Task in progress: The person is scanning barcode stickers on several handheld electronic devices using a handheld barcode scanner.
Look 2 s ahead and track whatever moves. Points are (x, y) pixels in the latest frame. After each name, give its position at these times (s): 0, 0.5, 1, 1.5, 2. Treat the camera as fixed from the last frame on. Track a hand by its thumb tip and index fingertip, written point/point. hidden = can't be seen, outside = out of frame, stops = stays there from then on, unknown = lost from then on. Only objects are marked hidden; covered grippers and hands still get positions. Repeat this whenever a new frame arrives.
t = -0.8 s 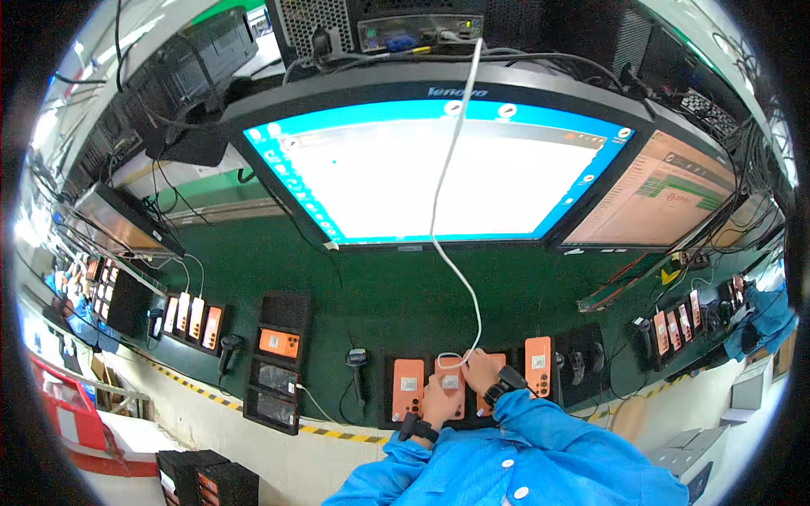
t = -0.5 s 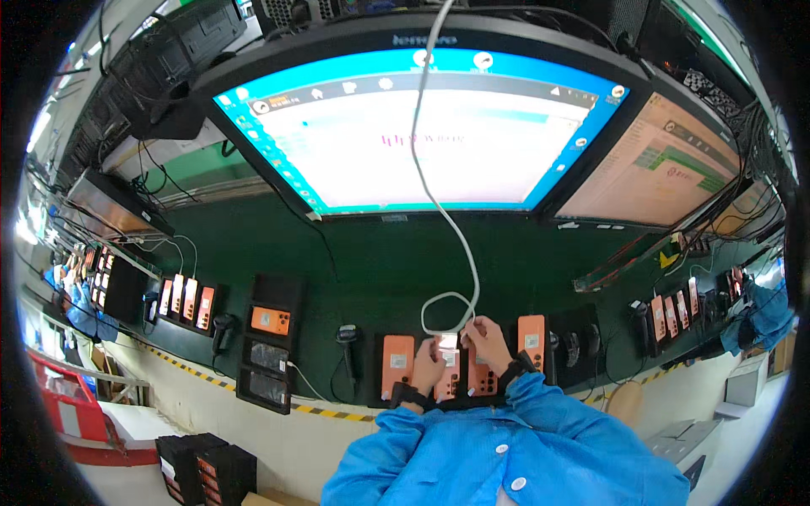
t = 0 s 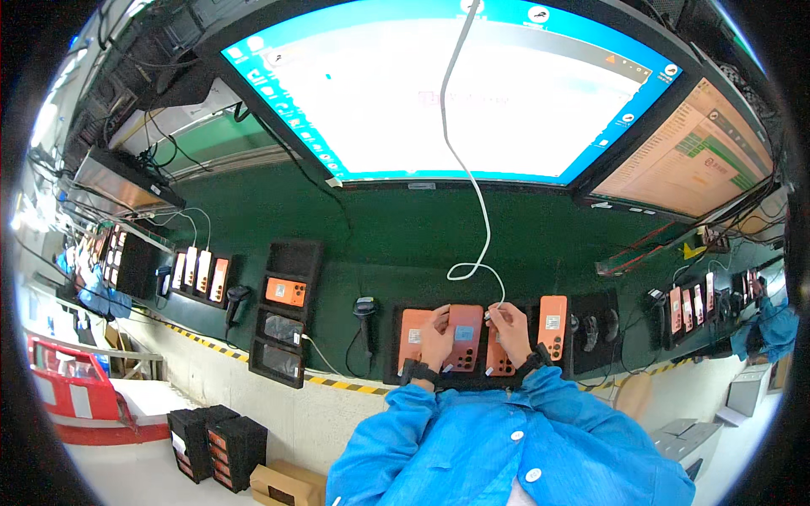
black handheld barcode scanner: (366, 318) (363, 319) (441, 354) (443, 351) (393, 334)
white USB cable: (476, 188) (485, 199) (454, 210) (451, 195) (475, 186)
left hand: (454, 324)/(450, 308) (368, 330)/(359, 328) (447, 375)/(442, 369) (450, 373)/(446, 366) (401, 358)/(396, 348)
right hand: (492, 311)/(490, 311) (501, 319)/(498, 320) (490, 324)/(486, 324) (489, 323)/(487, 322) (476, 287)/(478, 287)

